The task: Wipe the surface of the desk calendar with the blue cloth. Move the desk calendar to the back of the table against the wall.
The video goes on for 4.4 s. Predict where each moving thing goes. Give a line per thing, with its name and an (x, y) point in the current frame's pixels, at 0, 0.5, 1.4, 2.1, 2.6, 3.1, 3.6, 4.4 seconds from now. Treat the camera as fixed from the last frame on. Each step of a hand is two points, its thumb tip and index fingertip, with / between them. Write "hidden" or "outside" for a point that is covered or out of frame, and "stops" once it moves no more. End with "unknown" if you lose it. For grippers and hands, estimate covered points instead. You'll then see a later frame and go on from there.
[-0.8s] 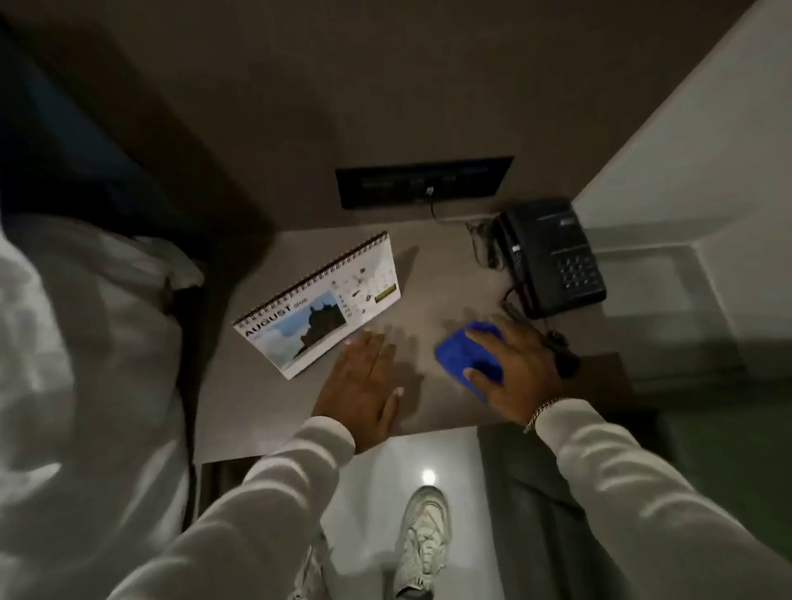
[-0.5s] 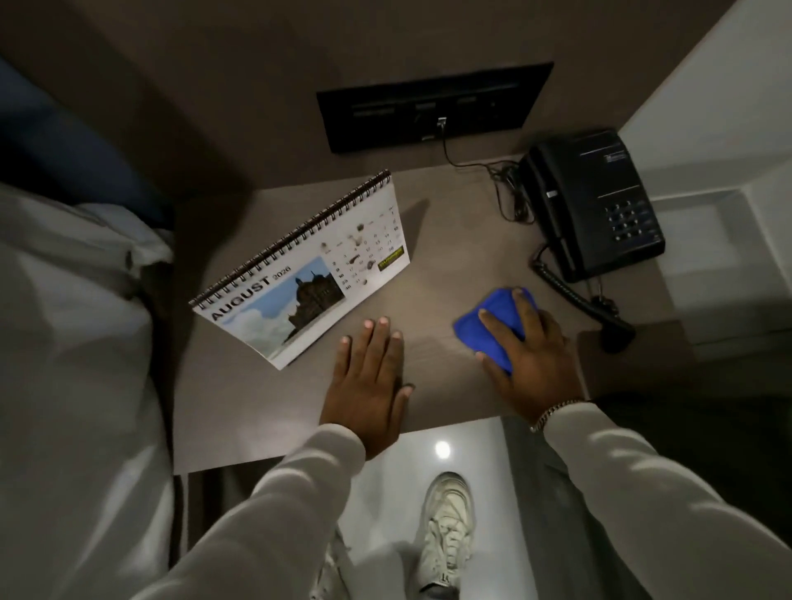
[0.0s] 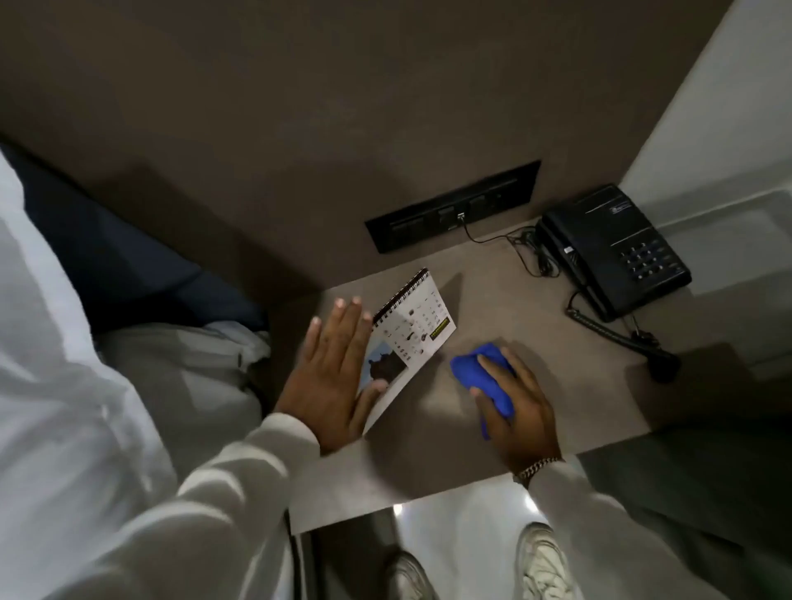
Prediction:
blue cloth: (484, 379) (405, 357) (423, 328) (409, 355) (402, 369) (407, 364) (411, 356) (524, 368)
left hand: (384, 378)/(364, 316) (387, 387)/(385, 308) (389, 392)/(389, 311) (389, 390)/(387, 312) (389, 392)/(390, 313) (388, 393)/(391, 315) (383, 390)/(389, 316) (298, 381)/(272, 362)
right hand: (480, 390)/(484, 361) (389, 370)/(411, 339) (409, 331)/(435, 310) (395, 362)/(417, 338) (391, 373)/(412, 350) (398, 366)/(421, 347) (406, 358)/(415, 349) (500, 361)/(528, 335)

